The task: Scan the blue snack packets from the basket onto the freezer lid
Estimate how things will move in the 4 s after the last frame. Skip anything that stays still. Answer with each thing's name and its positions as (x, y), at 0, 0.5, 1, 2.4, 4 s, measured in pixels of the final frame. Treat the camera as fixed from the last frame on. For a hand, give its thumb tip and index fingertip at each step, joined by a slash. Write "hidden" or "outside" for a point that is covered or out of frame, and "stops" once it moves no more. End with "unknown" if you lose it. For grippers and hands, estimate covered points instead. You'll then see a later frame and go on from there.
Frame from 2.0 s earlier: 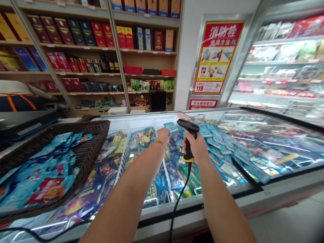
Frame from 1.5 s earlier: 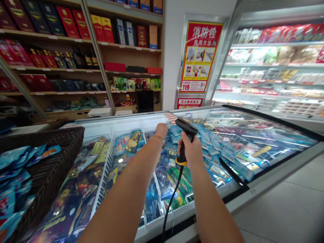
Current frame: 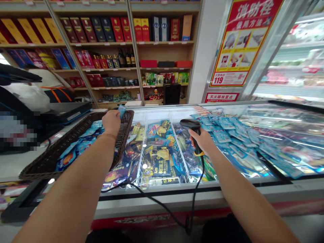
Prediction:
black and yellow barcode scanner: (194, 131) (197, 129) (195, 129) (186, 134) (245, 130)
blue snack packet: (122, 111) (159, 109) (161, 125) (160, 122) hidden
left hand: (119, 115)/(120, 114) (160, 111)/(155, 108) (160, 124)/(155, 126) (162, 122)/(161, 124) unknown
right hand: (186, 130)/(192, 134) (189, 127)/(194, 132) (187, 129)/(192, 133) (181, 138)/(186, 143) (236, 126)/(240, 132)

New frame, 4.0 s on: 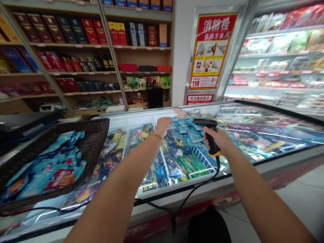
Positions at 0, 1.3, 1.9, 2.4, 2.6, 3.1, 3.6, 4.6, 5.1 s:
black and yellow barcode scanner: (209, 130) (159, 140) (166, 135) (162, 138) (160, 140) (156, 142) (156, 142) (242, 135) (221, 133)
blue snack packet with orange picture: hidden (86, 126) (138, 128) (137, 136) (136, 133) (135, 131) (135, 131) hidden hidden
right hand: (202, 127)/(206, 132) (153, 140)/(157, 141) (160, 133)/(163, 135) (155, 137)/(159, 139) (152, 140)/(157, 142) (151, 144)/(155, 147) (151, 144)/(157, 150) (235, 128)/(234, 134) (214, 128)/(215, 133)

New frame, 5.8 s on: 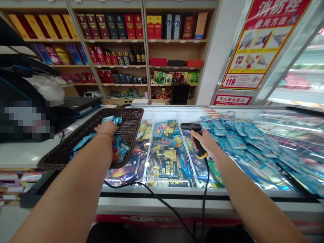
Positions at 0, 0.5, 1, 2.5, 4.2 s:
black and yellow barcode scanner: (195, 134) (198, 136) (201, 134) (256, 133) (202, 135)
right hand: (189, 129)/(193, 136) (190, 133)/(194, 137) (195, 132)/(195, 135) (248, 128)/(249, 134) (194, 133)/(200, 138)

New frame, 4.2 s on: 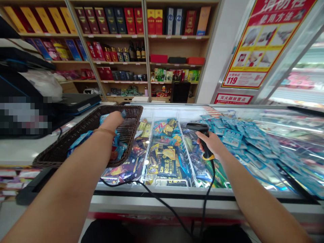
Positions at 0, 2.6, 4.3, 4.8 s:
black and yellow barcode scanner: (202, 135) (212, 135) (202, 136) (203, 136)
blue snack packet: (123, 114) (173, 124) hidden hidden
left hand: (126, 116)/(124, 115) (174, 127)/(170, 123) (123, 129)/(119, 129) (124, 109)/(125, 111)
right hand: (195, 132)/(200, 138) (205, 131)/(208, 138) (195, 132)/(196, 136) (196, 132)/(197, 135)

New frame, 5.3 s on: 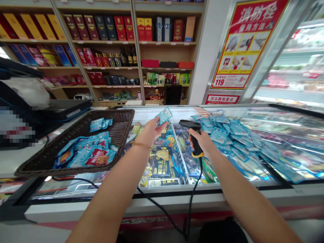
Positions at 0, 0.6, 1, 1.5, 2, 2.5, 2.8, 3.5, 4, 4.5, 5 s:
black and yellow barcode scanner: (194, 132) (189, 135) (187, 136) (193, 135) (276, 130) (277, 135) (233, 129) (195, 137) stops
blue snack packet: (164, 117) (163, 126) (161, 125) (164, 127) (217, 120) hidden hidden hidden hidden hidden hidden
blue snack packet with red front: hidden hidden hidden hidden hidden hidden hidden hidden hidden (125, 107) (160, 129)
left hand: (162, 115)/(158, 115) (165, 124)/(161, 125) (162, 124)/(158, 125) (165, 125)/(162, 125) (220, 117)/(214, 117) (235, 119)/(233, 116) (189, 119)/(189, 117) unknown
right hand: (188, 129)/(190, 132) (183, 135)/(186, 137) (182, 137)/(184, 141) (187, 133)/(191, 137) (266, 123)/(266, 130) (267, 128)/(268, 134) (226, 124)/(226, 129) (189, 135)/(192, 138) (190, 134)/(191, 137) (189, 134)/(193, 138) (191, 133)/(195, 138)

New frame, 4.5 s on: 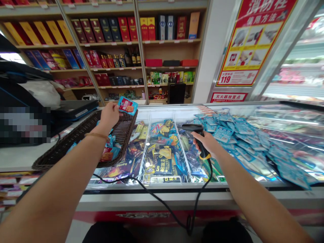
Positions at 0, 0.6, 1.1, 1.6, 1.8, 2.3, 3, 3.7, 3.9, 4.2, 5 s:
black and yellow barcode scanner: (198, 135) (199, 134) (199, 134) (200, 132) (200, 133) (199, 134) (198, 134) (193, 137) (194, 137) (228, 131) (302, 151)
blue snack packet with red front: (128, 106) (162, 127) (174, 128) (176, 127) (175, 129) (168, 124) (163, 123) (164, 123) (165, 122) (190, 118) (258, 124)
left hand: (118, 107)/(120, 109) (159, 121)/(162, 123) unknown
right hand: (191, 133)/(195, 136) (192, 131)/(197, 136) (192, 132)/(194, 135) (193, 130)/(197, 134) (193, 130)/(195, 134) (192, 131)/(194, 134) (191, 133)/(193, 136) (187, 139)/(192, 143) (187, 137)/(192, 143) (220, 128)/(223, 137) (292, 142)/(289, 148)

